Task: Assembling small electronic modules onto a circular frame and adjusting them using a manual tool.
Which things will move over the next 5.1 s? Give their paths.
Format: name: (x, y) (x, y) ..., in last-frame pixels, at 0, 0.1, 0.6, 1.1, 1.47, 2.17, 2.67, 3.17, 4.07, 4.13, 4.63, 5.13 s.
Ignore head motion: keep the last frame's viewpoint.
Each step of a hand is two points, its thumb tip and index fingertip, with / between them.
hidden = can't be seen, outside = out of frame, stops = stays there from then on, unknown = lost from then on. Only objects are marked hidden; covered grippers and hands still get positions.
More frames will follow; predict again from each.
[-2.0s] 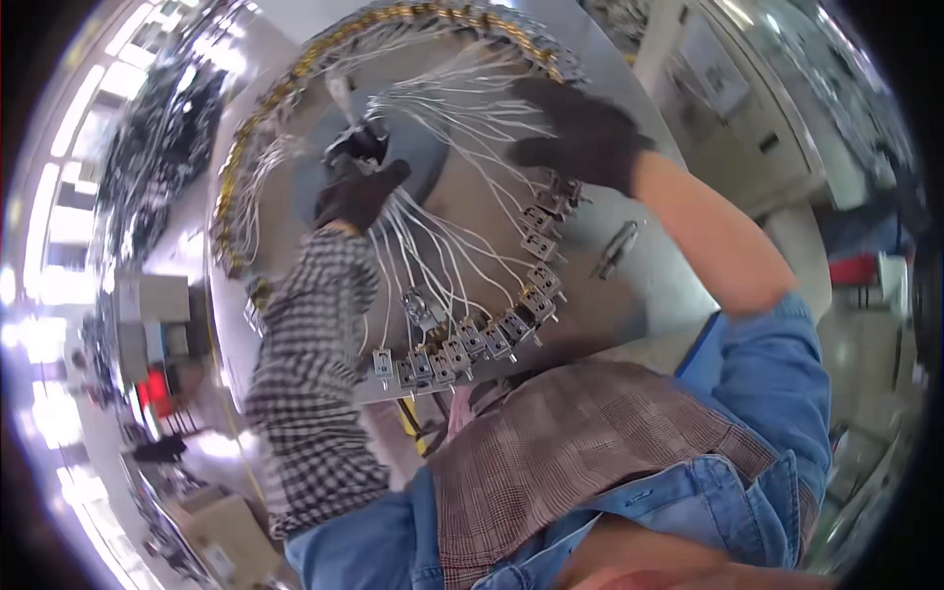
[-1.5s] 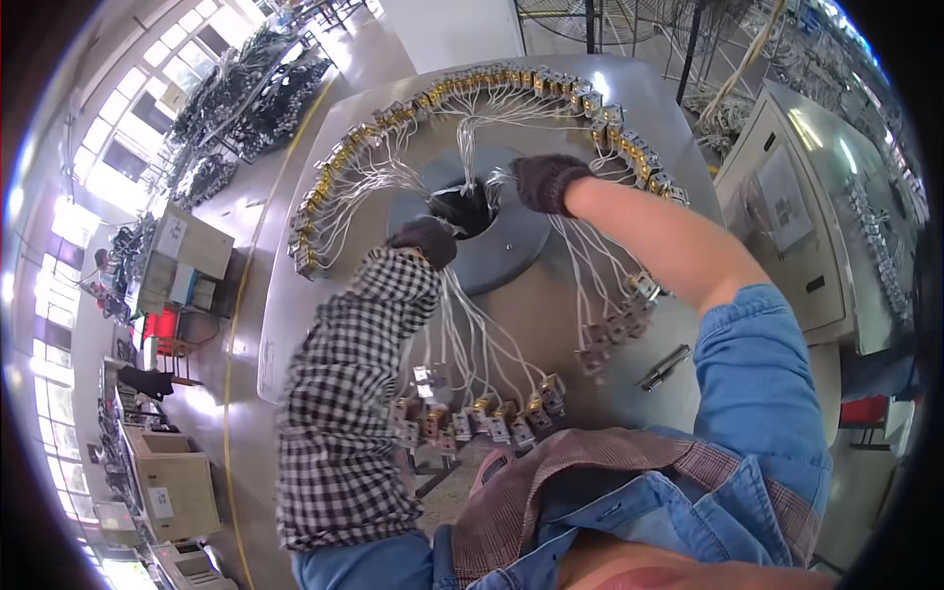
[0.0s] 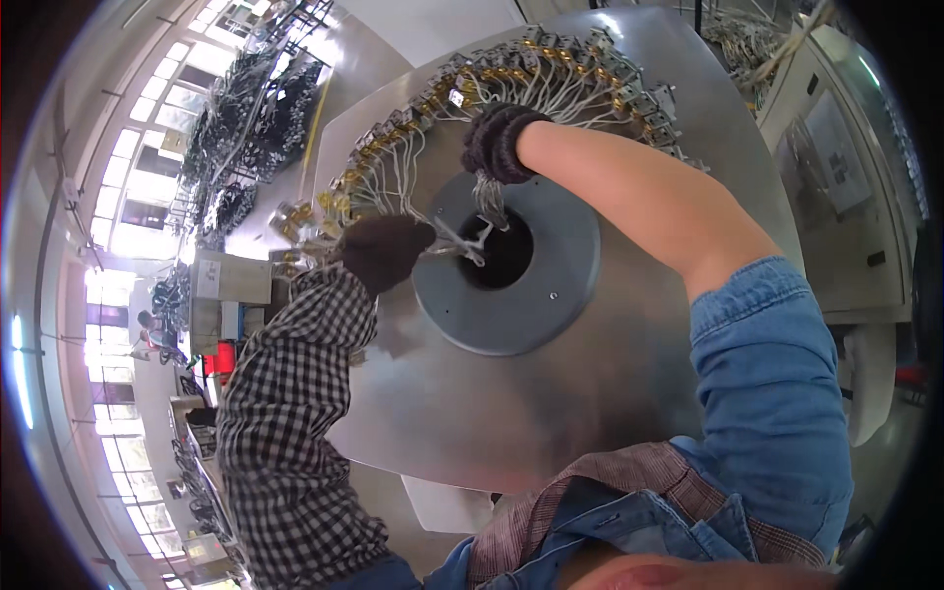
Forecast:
bundle of thermostat modules with silver tubes: (369, 206) (368, 198) (354, 258) (337, 297) (315, 300) (341, 215) (378, 216) (342, 288) (332, 319) (333, 322) (307, 410) (447, 552)
bundle of thermostat modules with silver tubes: (553, 103) (552, 94) (537, 109) (537, 109) (537, 109) (525, 93) (569, 104) (633, 121) (719, 131) (729, 144) (821, 230) outside
left hand: (413, 244)/(420, 238) (423, 238)/(431, 225) (454, 245)/(463, 229) (389, 290)/(410, 262) (391, 274)/(388, 251) (423, 234)/(398, 203) (428, 288)/(430, 265) (359, 294)/(357, 267) (321, 297)/(311, 274) (322, 292)/(314, 268) (334, 254)/(337, 228) (327, 431)/(335, 399)
right hand: (499, 164)/(486, 164) (501, 163)/(490, 162) (422, 218)/(410, 197) (404, 263)/(390, 271) (398, 262)/(395, 253) (541, 168)/(478, 136) (537, 194)/(534, 186) (618, 101)/(605, 90) (651, 71)/(641, 60) (649, 68)/(643, 54) unknown

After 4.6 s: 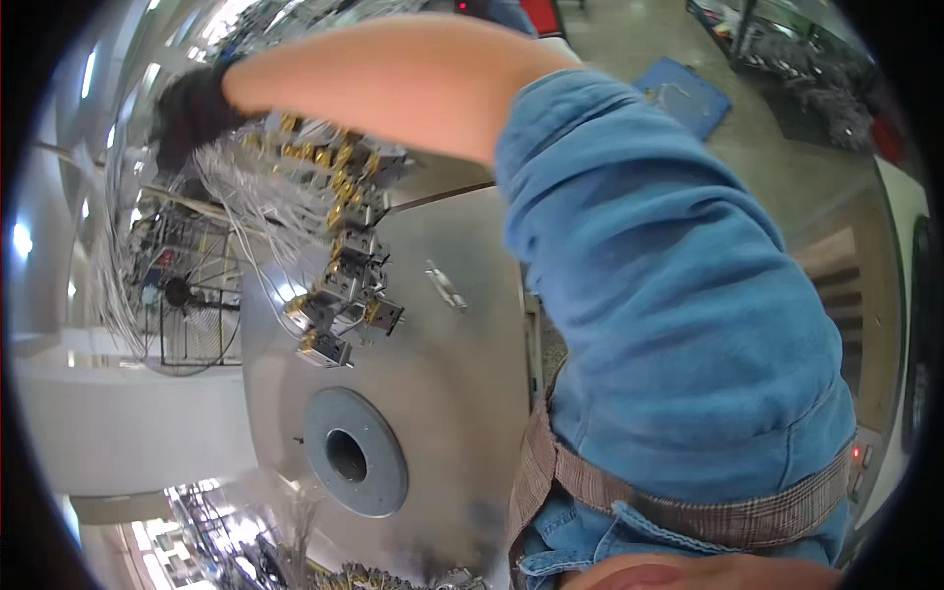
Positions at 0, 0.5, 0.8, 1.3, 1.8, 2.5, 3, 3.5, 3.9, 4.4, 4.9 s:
bundle of thermostat modules with silver tubes: (347, 568) (431, 485) (647, 92) (728, 28) (712, 47) (692, 65) (715, 48) (708, 55) (728, 66) stops
bundle of thermostat modules with silver tubes: (280, 214) (674, 79) (755, 83) (726, 84) (710, 100) (695, 103) (722, 76) (715, 82) (737, 75) stops
left hand: (288, 500)/(279, 492) (263, 476)/(248, 452) (430, 167)/(443, 128) (666, 60)/(665, 57) (676, 87)/(665, 84) (675, 98)/(664, 98) (701, 74)/(699, 77) (694, 85)/(686, 84) (684, 89)/(680, 85) (713, 67)/(701, 66) (779, 52)/(774, 58)
right hand: (165, 152)/(160, 142) outside (754, 30)/(750, 18) (731, 72)/(733, 74) (697, 103)/(699, 107) (691, 100)/(682, 111) (699, 71)/(694, 71) (703, 80)/(700, 79) (834, 178)/(831, 180) (883, 131)/(882, 136) unknown

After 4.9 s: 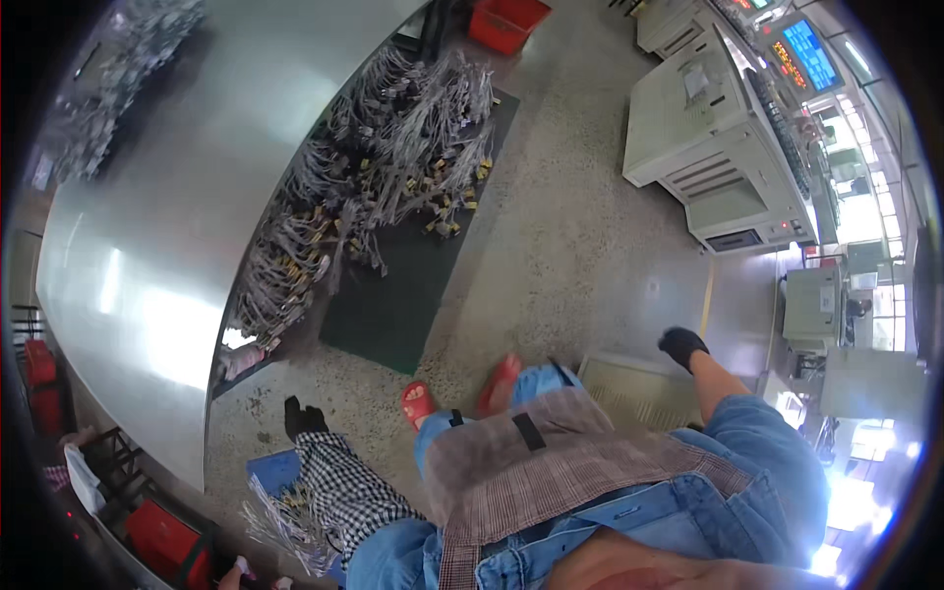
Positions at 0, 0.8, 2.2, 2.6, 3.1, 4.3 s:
small thermostat bundle with white tie: (428, 140) (428, 140) (515, 52) (538, 27) outside (419, 454)
small thermostat bundle with silver tubes: hidden (450, 157) (535, 155) (590, 171) (770, 142) hidden
thermostat bundle with thin white tie: (413, 155) (413, 155) (536, 59) (559, 39) (607, 18) (442, 293)
thermostat bundle with wide white tie: (435, 147) (435, 147) (525, 56) (548, 35) (600, 14) (502, 382)
left hand: (288, 399)/(292, 397) (452, 238)/(442, 235) (553, 146)/(551, 152) (609, 171)/(607, 178) (798, 152)/(785, 160) unknown
right hand: (664, 348)/(664, 343) (558, 74)/(541, 61) (541, 38)/(527, 32) (564, 11)/(549, 5) outside unknown

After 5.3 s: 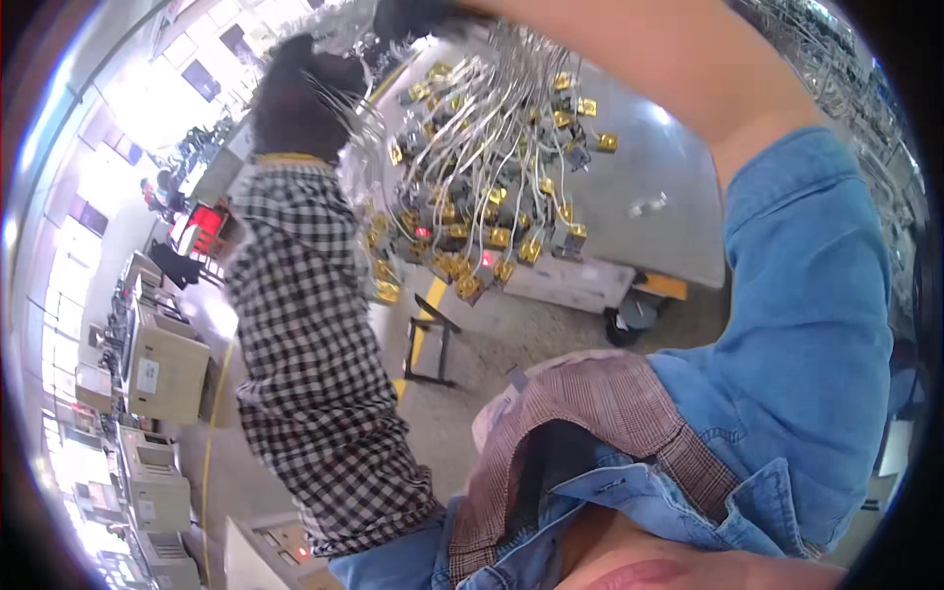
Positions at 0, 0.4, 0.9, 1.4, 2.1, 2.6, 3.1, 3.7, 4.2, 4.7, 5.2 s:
small thermostat bundle with white tie: (524, 111) (606, 192) (698, 209) (774, 172) (776, 200) (719, 184) (750, 189) (841, 232) (812, 167) (789, 158) (792, 156)
small thermostat bundle with silver tubes: (376, 221) (446, 252) (493, 258) (491, 249) (494, 246) (519, 233) (484, 258) hidden hidden (499, 259) (505, 283)
thermostat bundle with thin white tie: (479, 192) (506, 270) (550, 281) (523, 284) (523, 285) (524, 270) (511, 275) hidden hidden (507, 293) (531, 311)
thermostat bundle with wide white tie: (479, 147) (532, 226) (584, 247) (565, 255) (557, 256) (571, 247) (565, 256) hidden hidden (574, 247) (573, 249)
left hand: (334, 42)/(341, 36) (475, 104)/(459, 55) (526, 78)/(538, 97) (460, 101)/(493, 101) (487, 92)/(531, 107) (463, 71)/(568, 70) (436, 86)/(515, 93) unknown
right hand: (431, 36)/(444, 25) (462, 88)/(454, 93) (687, 120)/(662, 105) (796, 71)/(787, 66) (823, 109)/(813, 94) (797, 60)/(791, 67) (846, 77)/(836, 81) (845, 129)/(839, 131) (723, 158)/(726, 136) (709, 163)/(723, 153) (713, 159)/(717, 119)

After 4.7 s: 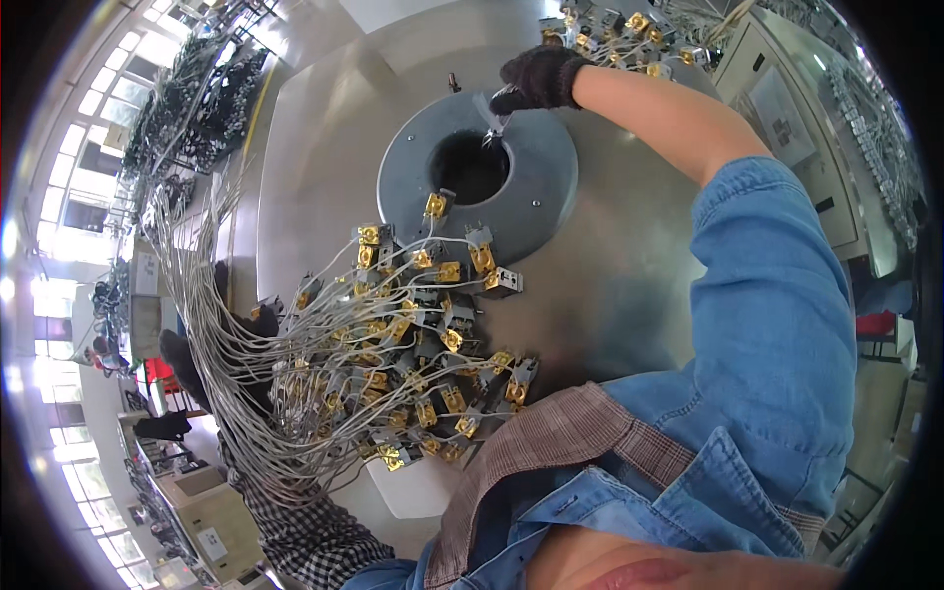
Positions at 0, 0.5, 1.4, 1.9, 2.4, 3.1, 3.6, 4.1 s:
small thermostat bundle with white tie: (597, 44) (593, 45) (544, 111) stops
small thermostat bundle with silver tubes: (302, 413) (309, 447) (212, 516) (236, 487) (265, 451) (252, 464) (208, 390) (135, 294)
thermostat bundle with thin white tie: (361, 383) (383, 395) (340, 490) (375, 519) (377, 515) (384, 490) (389, 464) (358, 444)
thermostat bundle with wide white tie: (401, 295) (378, 337) (400, 284) (423, 286) (434, 284) (389, 305) stops
left hand: (162, 351)/(196, 295) (161, 337)/(189, 290) (198, 247)/(218, 230) (200, 232)/(230, 201) (215, 197)/(240, 175) (237, 372)/(213, 342) (147, 328)/(140, 313) (101, 202)/(93, 183)
right hand: (497, 113)/(516, 85) (491, 113)/(479, 59) (293, 553)/(254, 458) outside outside/(381, 575) (370, 570)/(341, 480) (387, 519)/(330, 460) (191, 101)/(191, 30)

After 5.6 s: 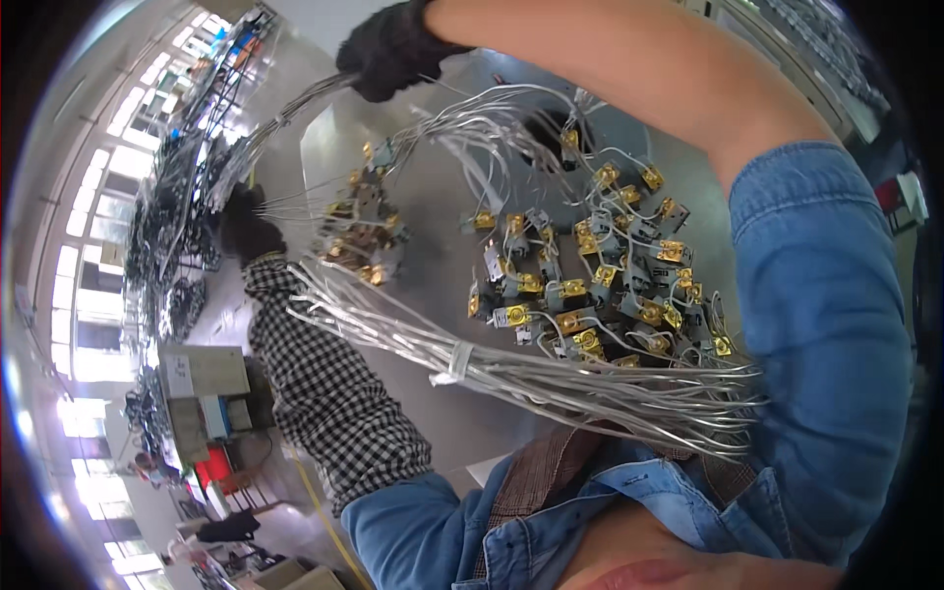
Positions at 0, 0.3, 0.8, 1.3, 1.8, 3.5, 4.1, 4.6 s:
small thermostat bundle with silver tubes: (327, 214) (305, 153) (394, 127) (389, 115) (379, 145) stops
thermostat bundle with thin white tie: (619, 376) (619, 376) (619, 376) (619, 376) (619, 376) (475, 526) (566, 453) (566, 453)
thermostat bundle with wide white tie: (575, 214) (575, 214) (575, 214) (575, 214) (581, 219) (816, 350) (836, 309) (836, 306)
left hand: (252, 189)/(252, 183) (244, 85)/(238, 73) (421, 80)/(429, 59) (421, 86)/(424, 65) (385, 261)/(370, 234) (377, 501)/(364, 495) (733, 500)/(718, 493) (875, 128)/(879, 134)
right hand: (367, 82)/(365, 78) (466, 99)/(470, 102) (522, 137)/(516, 128) (494, 129)/(477, 74) (524, 118)/(483, 80) unknown

